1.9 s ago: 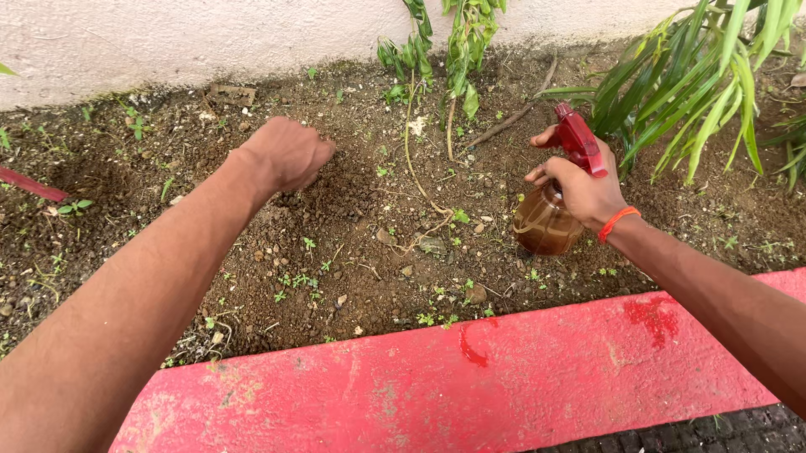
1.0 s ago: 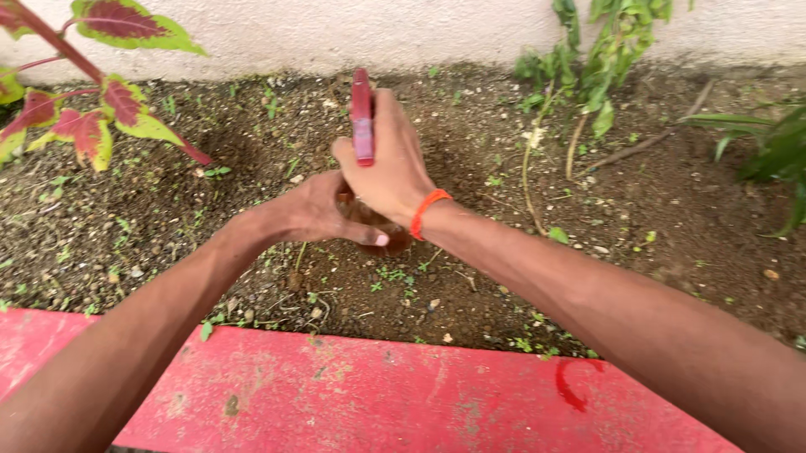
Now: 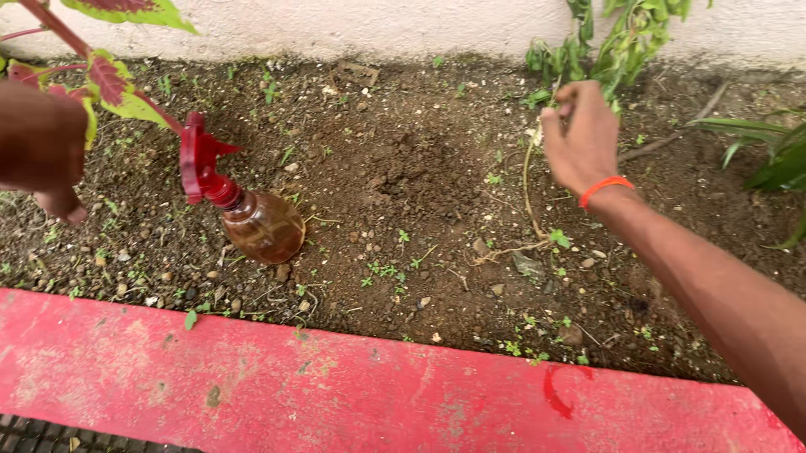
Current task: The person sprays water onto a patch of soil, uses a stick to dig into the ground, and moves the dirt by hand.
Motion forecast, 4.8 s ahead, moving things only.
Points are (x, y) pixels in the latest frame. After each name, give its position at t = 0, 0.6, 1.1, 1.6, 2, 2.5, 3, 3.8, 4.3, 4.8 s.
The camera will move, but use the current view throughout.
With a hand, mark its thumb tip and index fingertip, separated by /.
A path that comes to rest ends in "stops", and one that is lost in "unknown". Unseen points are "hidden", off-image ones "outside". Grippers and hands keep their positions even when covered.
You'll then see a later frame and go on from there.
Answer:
wooden stick: (667, 138) (667, 138) (655, 153) (651, 158) (643, 151) (586, 144) (565, 144) (579, 80) (585, 64) (569, 81)
wilted plant with long thin stem and root: (559, 78) (559, 78) (576, 92) (571, 66) (410, 4) (368, 44) (376, 49) (378, 79) stops
leafy cutting with purple flower: (626, 44) (626, 44) (630, 27) outside outside (397, 10) (405, 26) (497, 84) stops
left hand: (94, 214)/(87, 190) (546, 148)/(519, 145) (589, 145)/(561, 137) (553, 114)/(541, 102) (404, 33)/(402, 17) (362, 78)/(362, 66) (372, 89)/(369, 78) (393, 112)/(386, 68) (463, 155)/(456, 149) (441, 185)/(436, 189)
right hand: (546, 112)/(562, 100) (643, 170)/(631, 159) (615, 214)/(608, 200) (602, 233)/(614, 214) (597, 190)/(609, 191) (562, 198)/(568, 190) (542, 214)/(535, 199) (531, 180)/(531, 173) (562, 91)/(567, 91) (546, 73)/(546, 113)

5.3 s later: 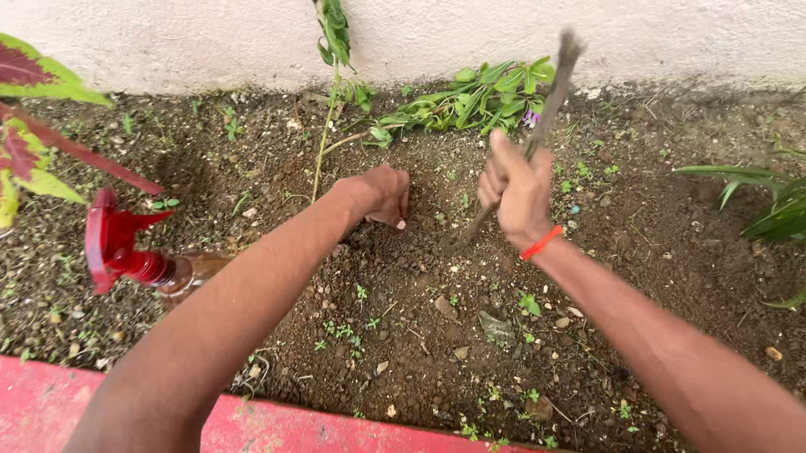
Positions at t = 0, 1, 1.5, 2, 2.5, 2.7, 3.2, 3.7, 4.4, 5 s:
wooden stick: (529, 148) (519, 107) (486, 121) (490, 151) (504, 173) (578, 200) (560, 112) (507, 333) (534, 107) (585, 194)
left hand: (397, 224)/(391, 221) (414, 203)/(423, 192) (418, 214)/(436, 210) (422, 218)/(432, 213) (407, 216)/(431, 213) (406, 218)/(433, 211) (411, 223)/(436, 208) (408, 226)/(434, 216) (409, 223)/(435, 212) (410, 215)/(434, 210)
right hand: (501, 132)/(513, 181) (489, 83)/(515, 139) (473, 115)/(489, 161) (459, 143)/(480, 188) (476, 158)/(486, 207) (558, 174)/(551, 219) (574, 50)/(585, 138) (468, 287)/(488, 310) (509, 65)/(520, 136) (550, 168)/(554, 210)

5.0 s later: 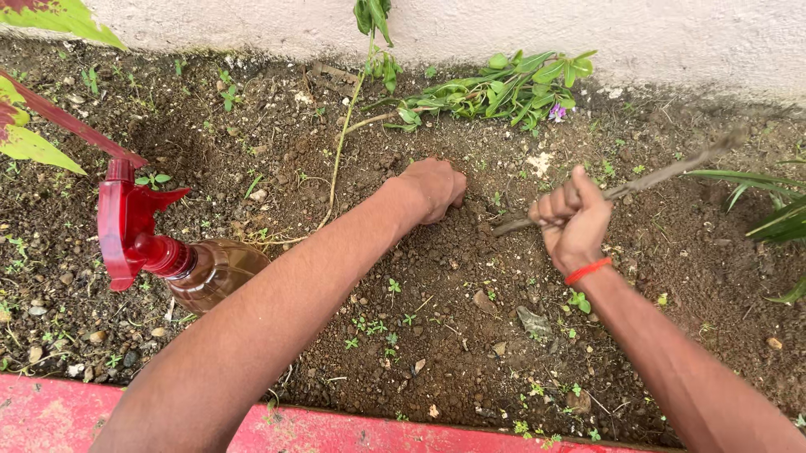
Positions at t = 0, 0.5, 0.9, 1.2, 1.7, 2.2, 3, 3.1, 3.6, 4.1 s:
wooden stick: (615, 194) (595, 99) (574, 137) (607, 167) (642, 120) (672, 131) (601, 198) (604, 207) (579, 120) (602, 169)
left hand: (430, 205)/(454, 201) (426, 208)/(452, 204) (429, 202)/(449, 206) (438, 201)/(453, 197) (496, 241)/(484, 235) (454, 226)/(416, 221) (445, 194)/(455, 190) (448, 183)/(457, 185) stops
right hand: (582, 167)/(582, 207) (607, 39)/(609, 108) (548, 123)/(555, 164) (578, 142)/(580, 184) (617, 84)/(632, 142) (659, 84)/(668, 146) (588, 169)/(581, 208) (591, 173)/(581, 212) (557, 91)/(551, 127) (590, 139)/(580, 184)

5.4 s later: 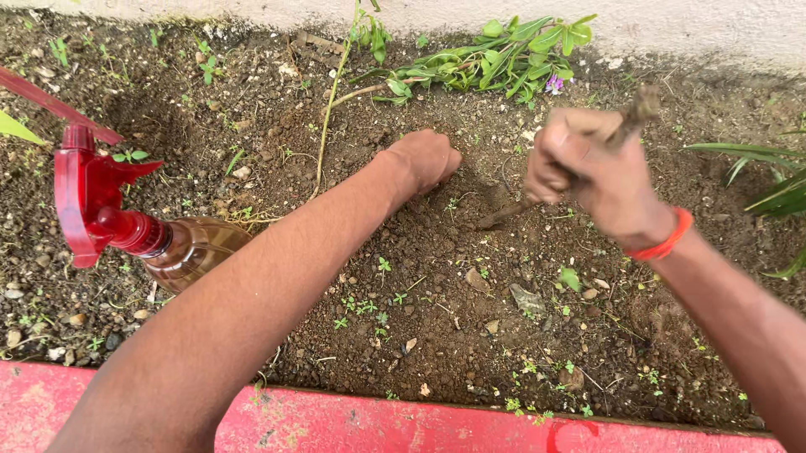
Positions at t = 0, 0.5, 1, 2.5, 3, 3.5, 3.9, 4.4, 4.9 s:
wooden stick: (579, 170) (621, 139) (603, 115) (580, 135) (606, 274) (563, 124) (618, 227) (644, 110) (552, 235)
right hand: (565, 123)/(569, 172) (651, 61)/(621, 153) outside/(614, 73) (571, 95)/(562, 158) (612, 237)/(594, 285) (536, 84)/(545, 135) (636, 183)/(633, 228) (701, 12)/(678, 89) (529, 215)/(529, 254)

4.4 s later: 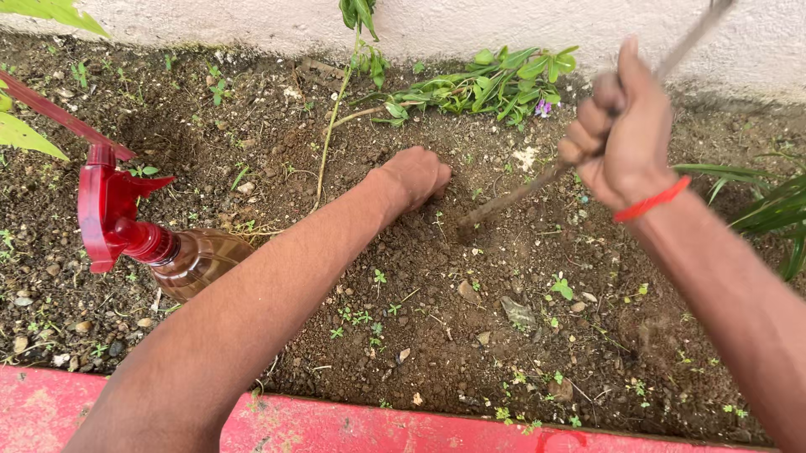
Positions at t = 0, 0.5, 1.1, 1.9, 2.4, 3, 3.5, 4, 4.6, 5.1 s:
wooden stick: (604, 132) (525, 247) (569, 131) (518, 320) (544, 170) (459, 344) (567, 164) (484, 317) (545, 188) (464, 334)
left hand: (424, 187)/(434, 189) (428, 195)/(435, 193) (423, 186)/(435, 193) (424, 185)/(436, 186) (396, 169)/(391, 168) (396, 181)/(401, 168) (399, 164)/(405, 168) (404, 178)/(411, 177) (392, 185)/(406, 185) (391, 188)/(410, 185)
right hand: (646, 47)/(632, 113) (503, 229)/(505, 266) (559, 68)/(567, 137) (486, 313)/(516, 328) (516, 129)/(531, 192) (428, 354)/(461, 357) (544, 116)/(565, 179) (454, 301)/(479, 317) (527, 141)/(541, 204) (432, 322)/(461, 341)

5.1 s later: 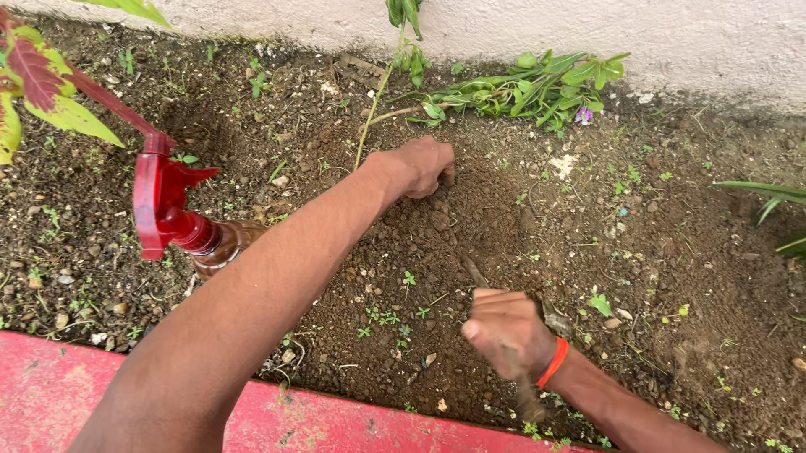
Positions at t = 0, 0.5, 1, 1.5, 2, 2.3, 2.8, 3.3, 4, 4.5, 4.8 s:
wooden stick: (504, 337) (590, 228) (541, 311) (437, 336) (449, 367) (671, 180) (664, 175) (560, 225) (550, 247) (585, 210) (691, 158)
left hand: (430, 186)/(448, 185) (432, 176)/(446, 181) (440, 166)/(443, 176) (420, 178)/(438, 172) (414, 182)/(434, 178) (411, 180)/(425, 182) (470, 229)/(459, 237) (497, 216)/(490, 178) (449, 205)/(425, 190) (469, 266)/(459, 262) (463, 206)/(433, 179)
right hand: (472, 323)/(499, 344) (578, 191)/(579, 247) (514, 288)/(520, 321) (403, 330)/(436, 337) (411, 371)/(442, 368) (684, 109)/(671, 175) (625, 132)/(645, 143) (556, 230)/(566, 234) (550, 254)/(558, 254) (575, 214)/(579, 219) (663, 101)/(662, 168)

